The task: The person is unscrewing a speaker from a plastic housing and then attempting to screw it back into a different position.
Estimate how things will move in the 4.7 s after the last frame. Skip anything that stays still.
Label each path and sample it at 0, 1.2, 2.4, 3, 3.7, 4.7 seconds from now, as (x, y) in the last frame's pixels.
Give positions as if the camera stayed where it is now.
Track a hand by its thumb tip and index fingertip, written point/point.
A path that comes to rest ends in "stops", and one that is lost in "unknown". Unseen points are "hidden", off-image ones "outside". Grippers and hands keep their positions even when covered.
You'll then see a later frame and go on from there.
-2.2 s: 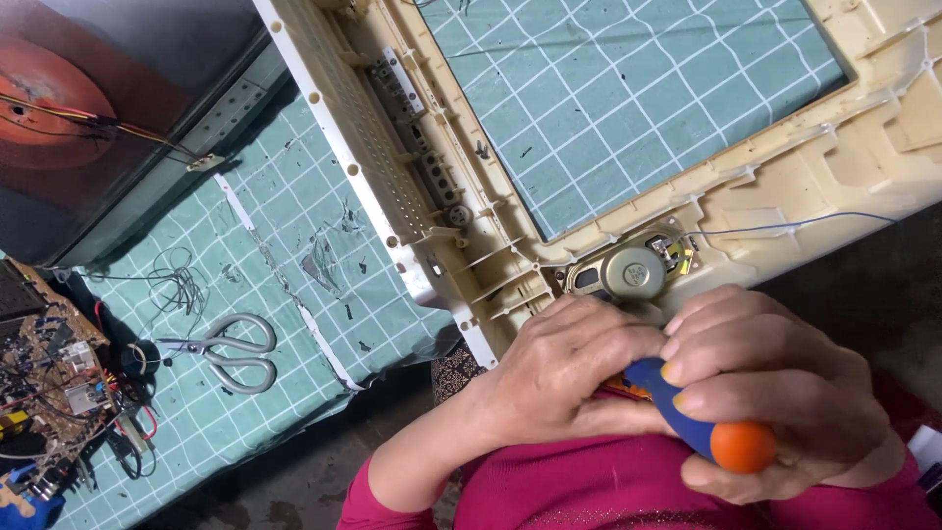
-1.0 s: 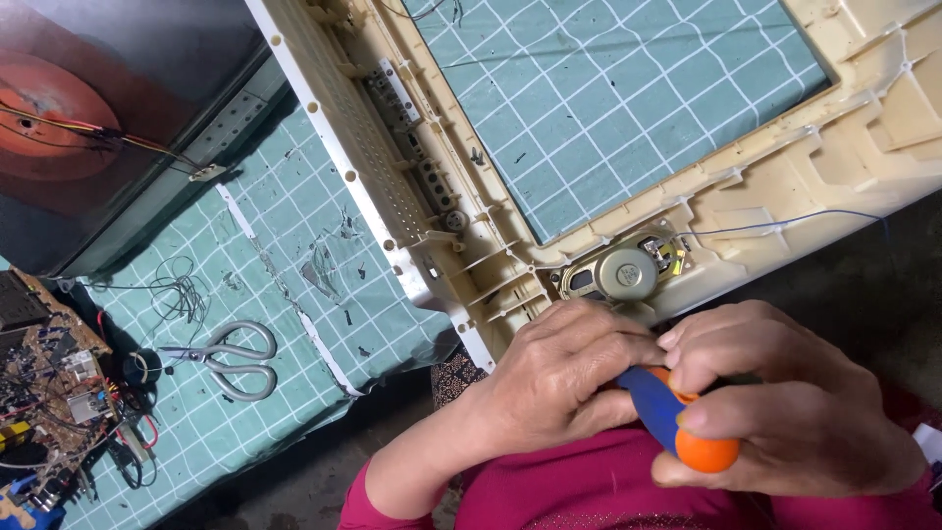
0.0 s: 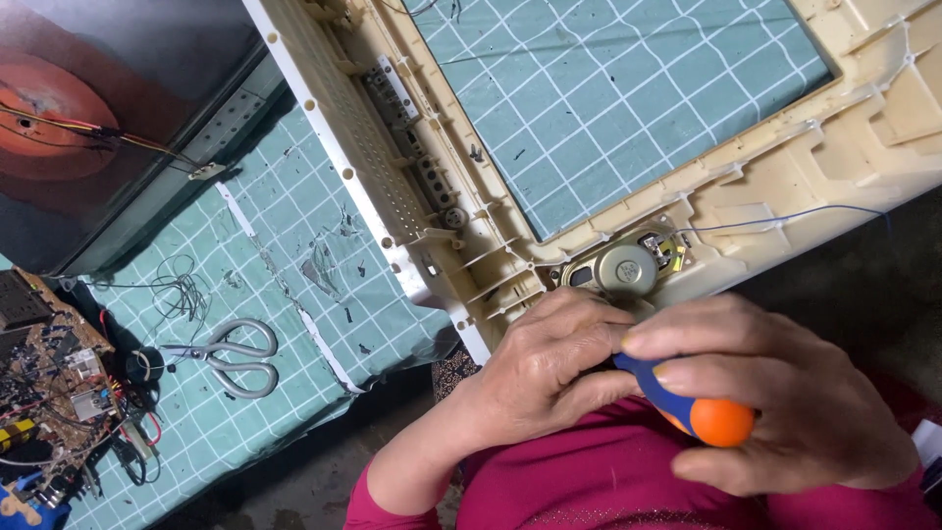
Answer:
blue and orange screwdriver: (670, 395) (655, 374) (660, 398) (663, 398) (664, 392) (677, 381)
left hand: (643, 391)/(644, 343) (634, 380)/(636, 332) (642, 391)/(644, 347) (645, 397)/(647, 347) (650, 411)/(661, 347) (370, 323)/(361, 333)
right hand: (670, 465)/(667, 381) (645, 436)/(655, 348) (636, 462)/(666, 390) (685, 458)/(668, 413) (647, 440)/(680, 400) (696, 443)/(694, 421)

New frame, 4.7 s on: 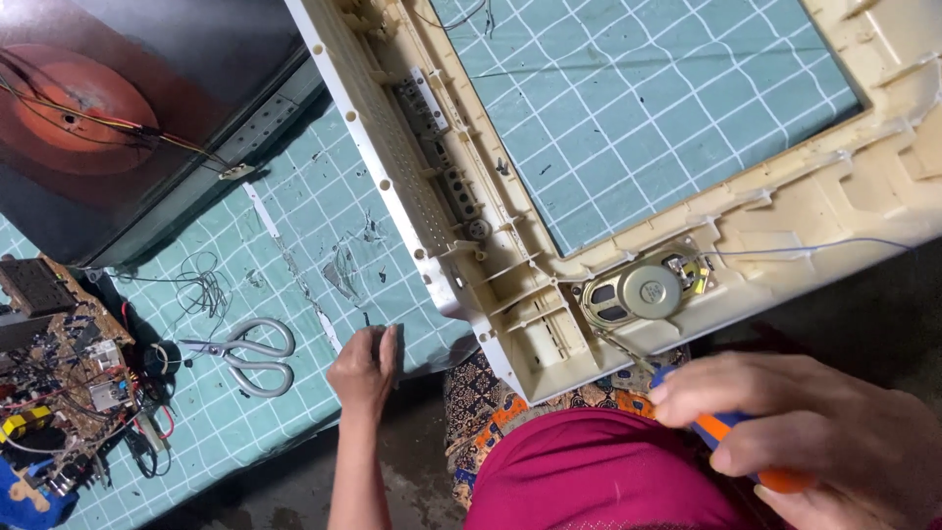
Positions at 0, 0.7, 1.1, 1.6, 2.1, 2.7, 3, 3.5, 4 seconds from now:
blue and orange screwdriver: (709, 424) (689, 352) (701, 375) (730, 425) (686, 425) (679, 397) (672, 392) (677, 401) (675, 417)
left hand: (387, 327)/(377, 337) (377, 331)/(376, 342) (375, 327)/(373, 341) (365, 409)/(362, 398) (668, 404)/(637, 369) (652, 390)/(652, 346) (658, 398)/(653, 348) (664, 399)/(657, 357) (664, 408)/(665, 367)
right hand: (727, 489)/(727, 467) (707, 413)/(727, 410) (726, 433)/(759, 422) (693, 488)/(762, 431) (679, 510)/(668, 411) (669, 467)/(691, 380) (646, 459)/(702, 383) (660, 458)/(721, 390) (651, 454)/(705, 407)

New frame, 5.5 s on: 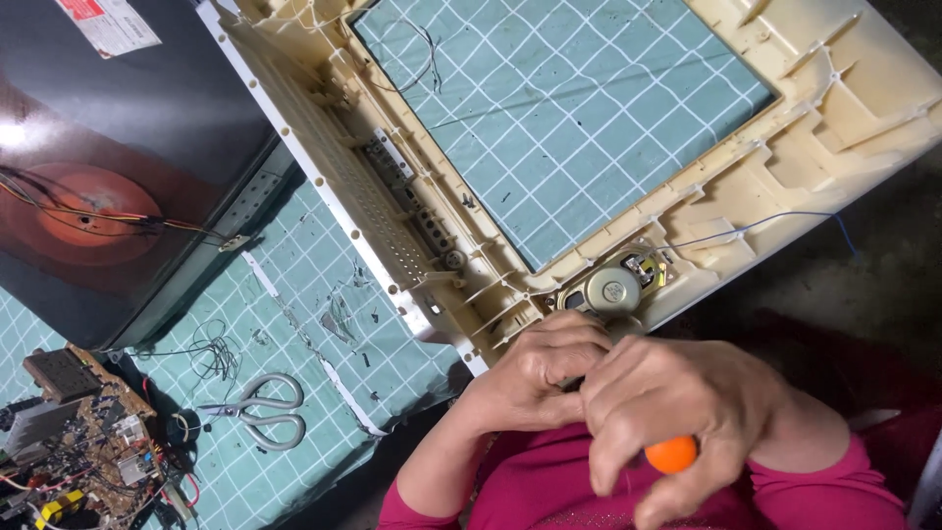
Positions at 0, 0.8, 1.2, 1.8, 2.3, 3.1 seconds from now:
blue and orange screwdriver: (655, 442) (647, 413) (657, 420) (641, 403) (633, 431) (631, 448)
left hand: (614, 403)/(614, 379) (615, 391)/(609, 370) (623, 385)/(607, 353) (607, 382)/(616, 348) (604, 404)/(597, 370) (598, 413)/(606, 362)
right hand: (633, 516)/(611, 478) (603, 471)/(616, 466) (607, 459)/(608, 456) (593, 431)/(614, 427) (600, 493)/(591, 439) (584, 472)/(599, 456)

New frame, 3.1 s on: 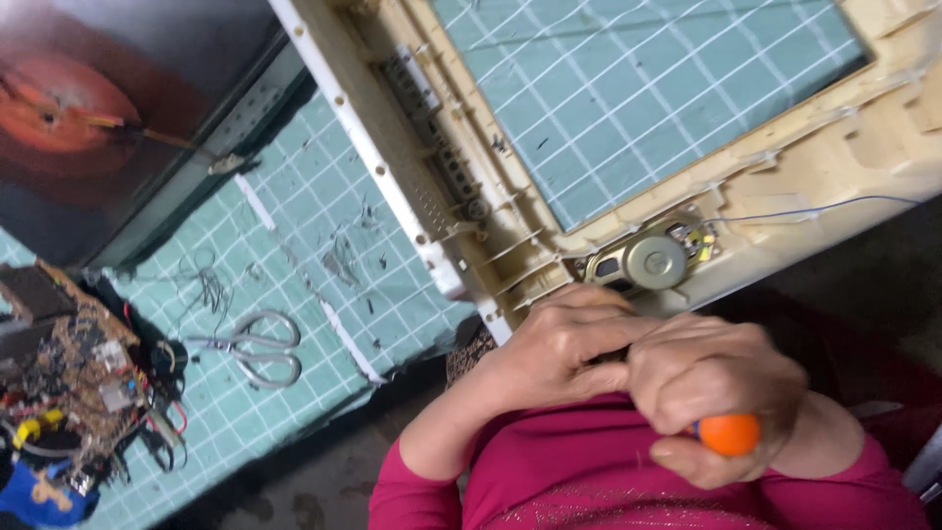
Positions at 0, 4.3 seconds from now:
blue and orange screwdriver: (709, 427) (885, 309)
left hand: (647, 381)/(660, 328) (487, 118)/(472, 124)
right hand: (647, 446)/(670, 432) outside

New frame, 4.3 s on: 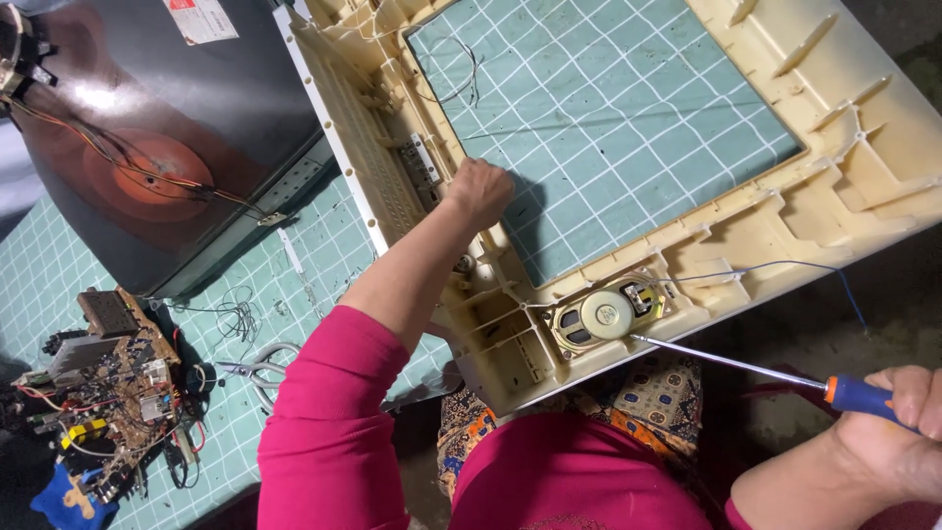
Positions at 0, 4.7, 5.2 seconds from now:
blue and orange screwdriver: (839, 392) (839, 393) (860, 309)
left hand: (492, 191)/(479, 196) (633, 329)/(640, 317) (671, 275)/(677, 273)
right hand: outside outside (846, 338)/(852, 304)

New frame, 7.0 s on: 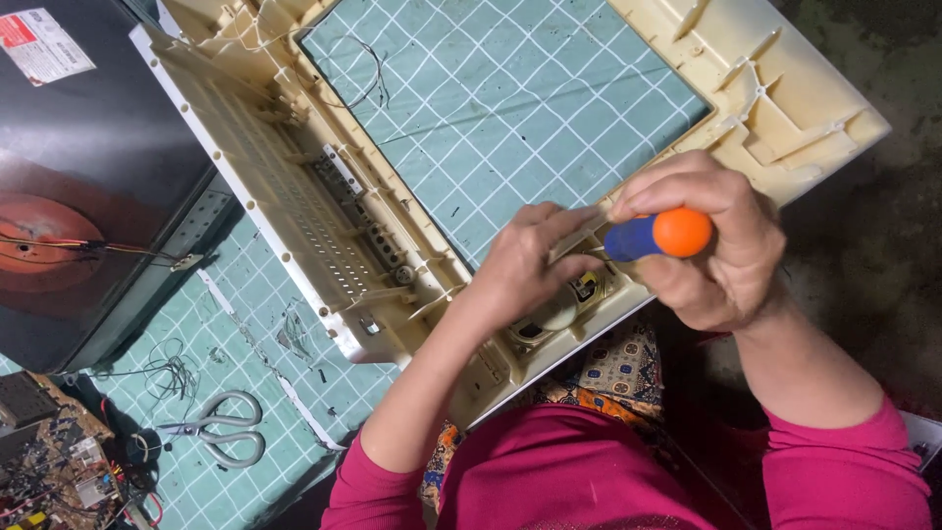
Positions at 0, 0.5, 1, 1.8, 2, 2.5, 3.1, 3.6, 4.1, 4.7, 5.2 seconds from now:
blue and orange screwdriver: (636, 238) (635, 265) (629, 258) (635, 255) (637, 247) (645, 242) (645, 252) (643, 248) (645, 250) (658, 237) (628, 234)
left hand: (595, 263)/(597, 211) (652, 288)/(640, 225) (644, 280)/(627, 240) (641, 281)/(636, 238) (646, 286)/(642, 218) (639, 268)/(639, 224) (639, 282)/(649, 238) (638, 277)/(633, 237) (641, 276)/(637, 227) (638, 265)/(627, 223) (625, 268)/(621, 221)
right hand: (645, 262)/(642, 205) (611, 303)/(640, 233) (604, 296)/(636, 226) (647, 292)/(652, 224) (619, 277)/(679, 203) (639, 273)/(675, 200) (639, 293)/(654, 211) (648, 282)/(661, 199) (627, 281)/(665, 202) (624, 267)/(717, 199) (624, 259)/(675, 197)

